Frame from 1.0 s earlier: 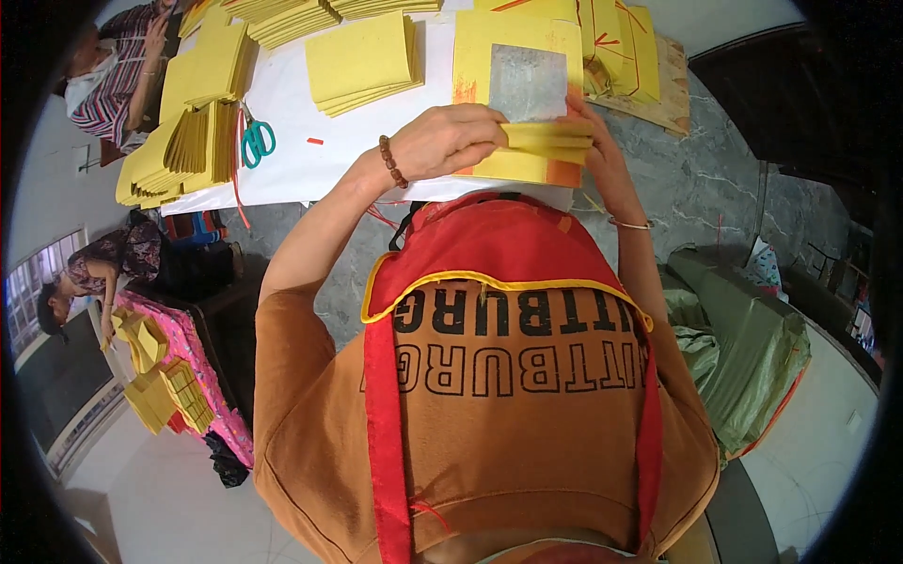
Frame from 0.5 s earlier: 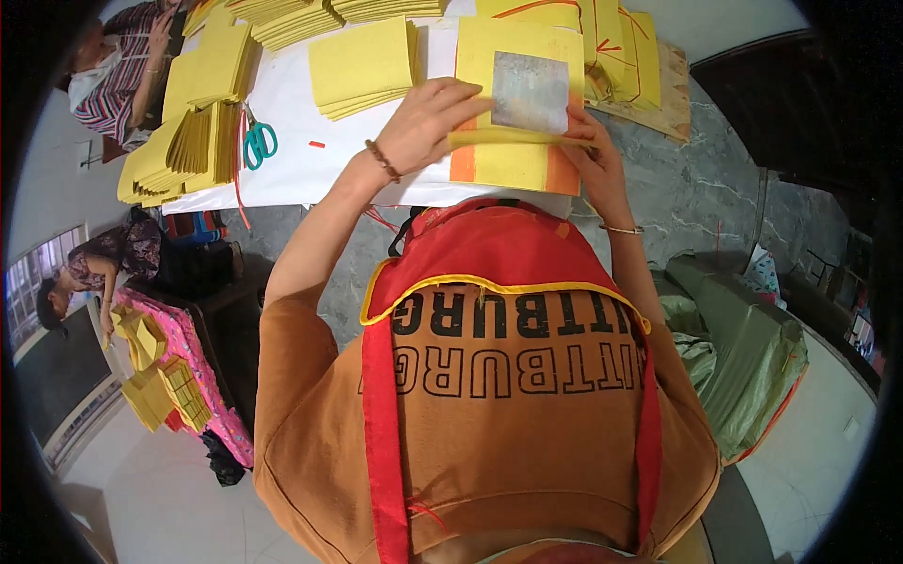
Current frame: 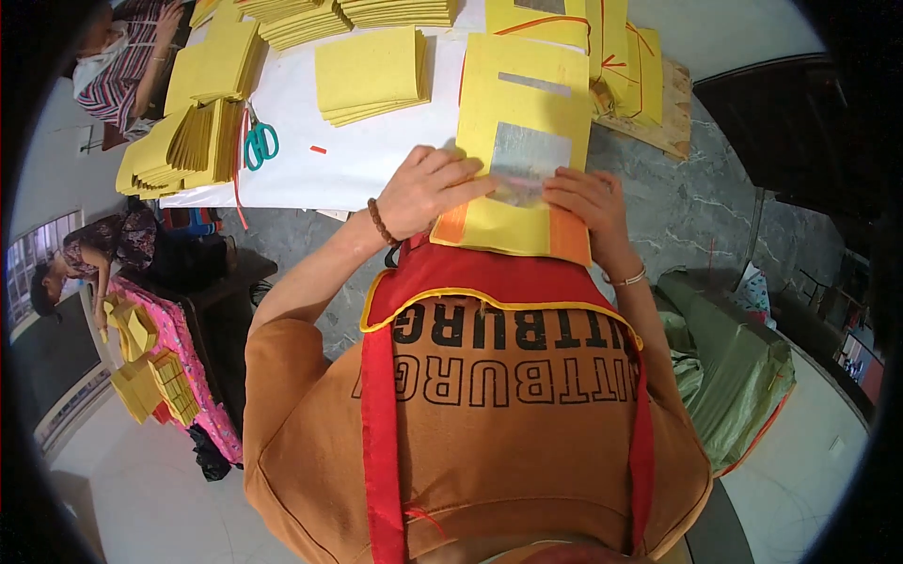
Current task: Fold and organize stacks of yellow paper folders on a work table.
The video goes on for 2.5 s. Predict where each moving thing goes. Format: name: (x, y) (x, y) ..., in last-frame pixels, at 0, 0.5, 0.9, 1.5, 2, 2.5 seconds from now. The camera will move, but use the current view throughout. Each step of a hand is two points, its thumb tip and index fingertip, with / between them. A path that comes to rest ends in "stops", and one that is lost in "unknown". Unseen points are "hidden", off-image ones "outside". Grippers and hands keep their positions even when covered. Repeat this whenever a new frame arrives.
bunch of yellow paper sheets with silver foil square: (519, 176) (529, 136) (526, 132) stops
left hand: (458, 190)/(493, 177) (479, 143)/(467, 143) (479, 130)/(459, 137) (541, 155)/(547, 103) (530, 166)/(542, 115) (515, 151)/(537, 123)
right hand: (554, 217)/(548, 194) (562, 168)/(572, 141) (559, 164)/(564, 142) (562, 159)/(568, 137) (530, 210)/(541, 163) (626, 157)/(619, 133)

